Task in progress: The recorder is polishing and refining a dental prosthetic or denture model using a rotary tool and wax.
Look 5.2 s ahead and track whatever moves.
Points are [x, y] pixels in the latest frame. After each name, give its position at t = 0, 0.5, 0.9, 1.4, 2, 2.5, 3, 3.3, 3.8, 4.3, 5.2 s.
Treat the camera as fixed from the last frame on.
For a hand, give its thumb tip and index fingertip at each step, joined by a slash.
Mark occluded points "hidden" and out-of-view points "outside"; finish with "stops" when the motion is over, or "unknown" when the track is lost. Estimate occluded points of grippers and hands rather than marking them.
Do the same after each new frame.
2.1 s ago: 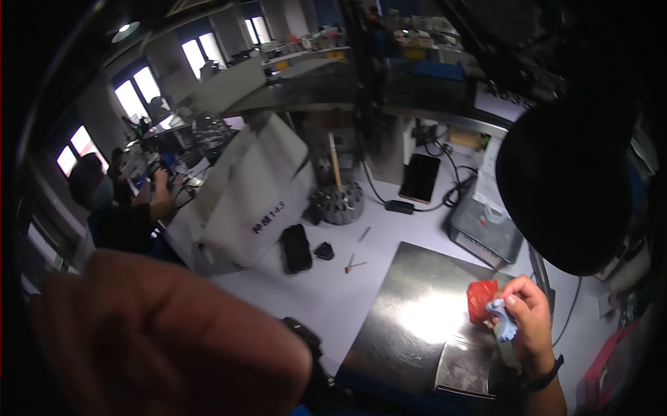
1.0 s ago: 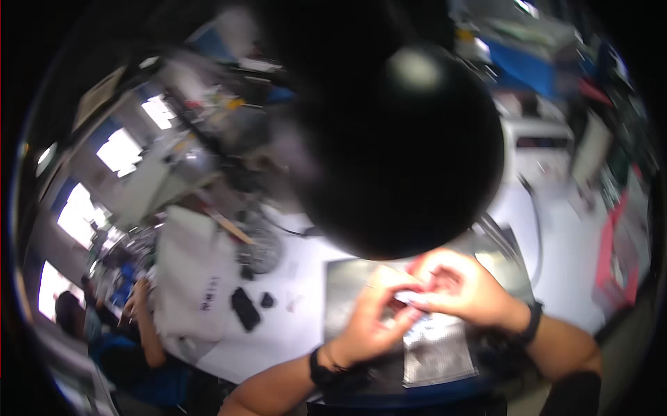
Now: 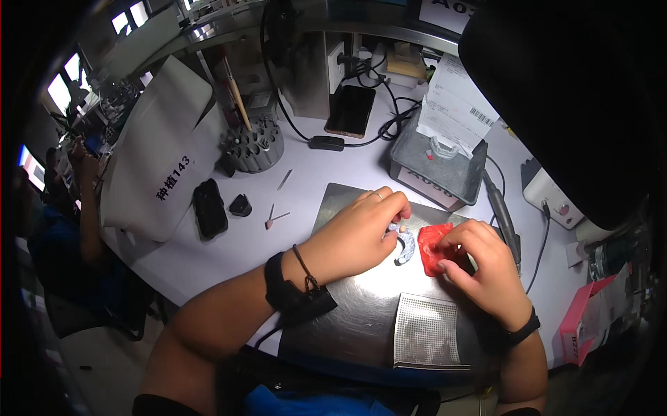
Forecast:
light blue dental arch model: [405, 242] [414, 245] [415, 246] [416, 247] [418, 248] [418, 247] [421, 249] [417, 247] [412, 252] [419, 250] [417, 249]
red articulating paper sheet: [436, 249] [438, 249] [438, 245] [437, 248] [438, 252] [438, 250] [440, 251] [440, 254] [431, 258] [442, 230] [428, 225]
left hand: [394, 233]/[401, 217] [399, 239]/[405, 224] [400, 237]/[408, 223] [404, 240]/[412, 227] [406, 240]/[410, 227] [403, 229]/[411, 224] [412, 234]/[416, 231] [403, 236]/[409, 231] [395, 236]/[401, 236] [407, 239]/[421, 222] [389, 218]/[408, 206]
right hand: [443, 268]/[447, 249] [445, 270]/[449, 259] [445, 272]/[447, 262] [451, 261]/[446, 238] [443, 272]/[437, 242] [444, 272]/[441, 244] [450, 277]/[442, 248] [440, 269]/[435, 244] [431, 275]/[433, 247] [456, 249]/[454, 239] [444, 283]/[436, 262]

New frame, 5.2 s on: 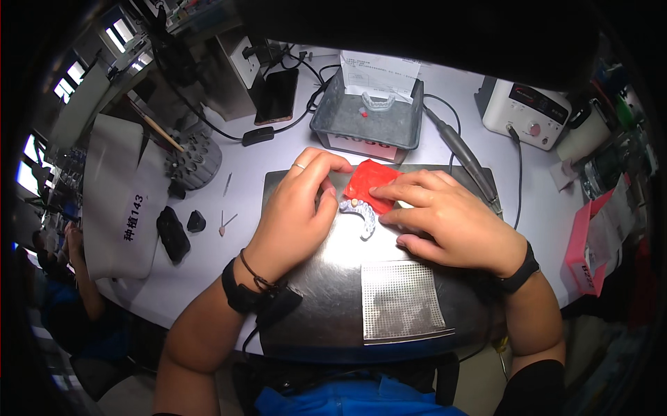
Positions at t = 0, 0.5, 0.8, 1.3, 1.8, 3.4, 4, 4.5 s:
light blue dental arch model: [365, 213] [365, 213] [361, 211] [394, 208] [400, 235] [390, 235] [384, 226] [394, 211]
red articulating paper sheet: [372, 185] [337, 157] [324, 155] [345, 163] [374, 202] [363, 192] [363, 194] [352, 184]
left hand: [329, 189]/[345, 171] [327, 171]/[324, 152] [314, 155]/[308, 128] [346, 181]/[348, 170] [373, 229]/[370, 213] [372, 227]/[367, 213] [367, 223]/[361, 210] [359, 207]/[349, 194]
right hand: [410, 242]/[394, 222] [400, 217]/[382, 189] [375, 224]/[377, 203] [401, 219]/[412, 208] [409, 222]/[418, 221] [385, 219]/[386, 216] [382, 211]/[384, 204] [393, 203]/[394, 196]

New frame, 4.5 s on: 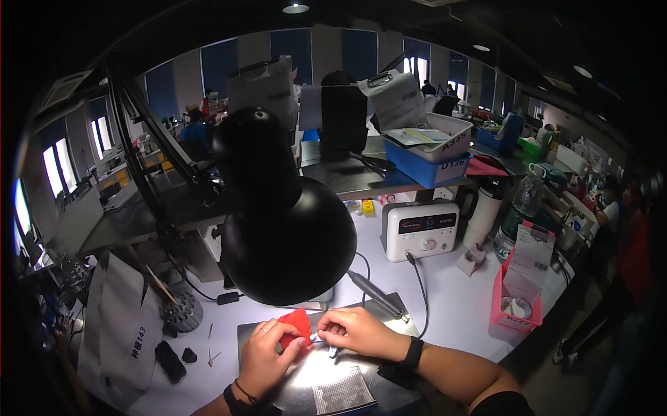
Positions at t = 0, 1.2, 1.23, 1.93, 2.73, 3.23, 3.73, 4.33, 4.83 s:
red articulating paper sheet: [294, 328] [297, 338] [297, 338] [301, 340] [303, 345] [307, 343] [303, 345] [298, 339] [305, 345]
left hand: [301, 342]/[293, 334] [289, 341]/[288, 337] [289, 342]/[288, 338] [295, 347]/[290, 347] [306, 352]/[299, 350] [292, 355]/[302, 347] [303, 361]/[305, 363] [304, 359]/[309, 350] [310, 356]/[313, 345]
right hand: [323, 335]/[324, 331] [320, 321]/[321, 317] [319, 322]/[320, 318] [322, 313]/[318, 315] [322, 311]/[317, 315] [322, 313]/[318, 317] [319, 315]/[315, 319] [329, 320]/[329, 317] [326, 335]/[326, 329]

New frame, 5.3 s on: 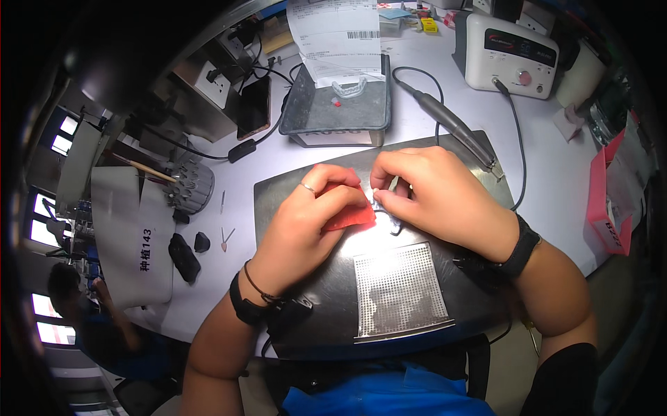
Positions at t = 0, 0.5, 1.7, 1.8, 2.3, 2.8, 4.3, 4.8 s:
light blue dental arch model: [384, 207] [383, 210] [386, 216] [386, 216] [387, 215] [387, 214] [381, 220] [381, 221]
red articulating paper sheet: [347, 206] [348, 203] [348, 203] [347, 203] [347, 205] [349, 198] [333, 196] [335, 197]
left hand: [357, 220]/[361, 201] [366, 223]/[368, 203] [354, 220]/[363, 200] [357, 221]/[363, 202] [354, 221]/[367, 206] [336, 211]/[362, 196] [348, 218]/[358, 213] [349, 219]/[358, 208]

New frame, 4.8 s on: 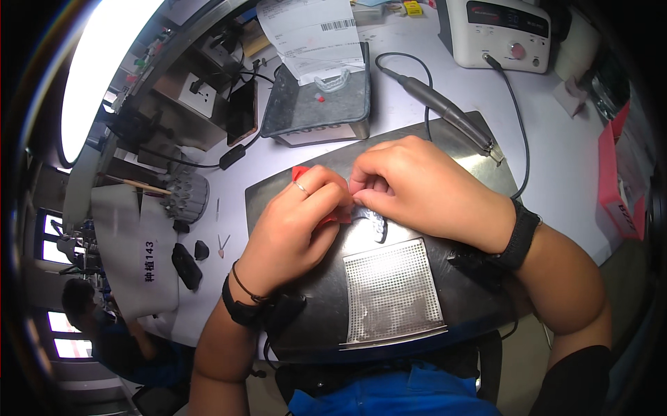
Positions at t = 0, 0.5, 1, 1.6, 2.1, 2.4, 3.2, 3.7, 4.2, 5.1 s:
light blue dental arch model: [372, 217] [371, 218] [372, 220] [374, 224] [373, 222] [372, 224] [364, 221] [364, 204] [365, 183] [359, 190]
red articulating paper sheet: [320, 197] [323, 197] [325, 201] [327, 204] [329, 203] [333, 209] [326, 179] [317, 183] [310, 200] [316, 227]
left hand: [337, 218]/[344, 206] [338, 220]/[343, 205] [339, 220]/[342, 199] [334, 223]/[344, 197] [336, 220]/[340, 199] [333, 215]/[340, 189] [342, 224]/[341, 200] [346, 229]/[336, 195] [343, 237]/[336, 198] [343, 245]/[342, 219]
right hand: [366, 192]/[369, 188] [366, 195]/[369, 191] [365, 203]/[364, 191] [360, 210]/[363, 196] [361, 205]/[361, 195] [358, 207]/[359, 199] [353, 200]/[360, 193] [342, 201]/[343, 202] [358, 194]/[355, 167] [357, 203]/[348, 173]

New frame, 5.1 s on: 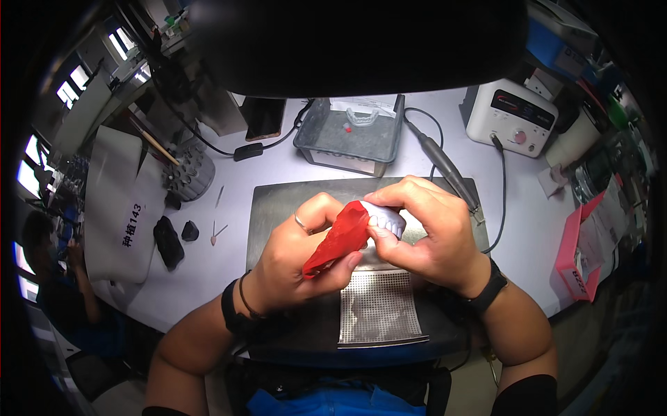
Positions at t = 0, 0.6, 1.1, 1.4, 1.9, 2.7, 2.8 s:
red articulating paper sheet: [338, 239] [334, 236] [323, 224] [321, 224] [316, 219] [363, 188] [351, 191]
left hand: [354, 259]/[363, 238] [352, 258]/[363, 236] [342, 257]/[343, 202] [341, 256]/[341, 203] [336, 250]/[340, 215] [335, 213]/[337, 197] [358, 236]/[355, 206]
right hand: [376, 228]/[379, 203] [374, 229]/[377, 204] [369, 235]/[366, 192] [373, 233]/[363, 190] [370, 233]/[362, 191] [372, 217]/[374, 200] [369, 223]/[370, 209]

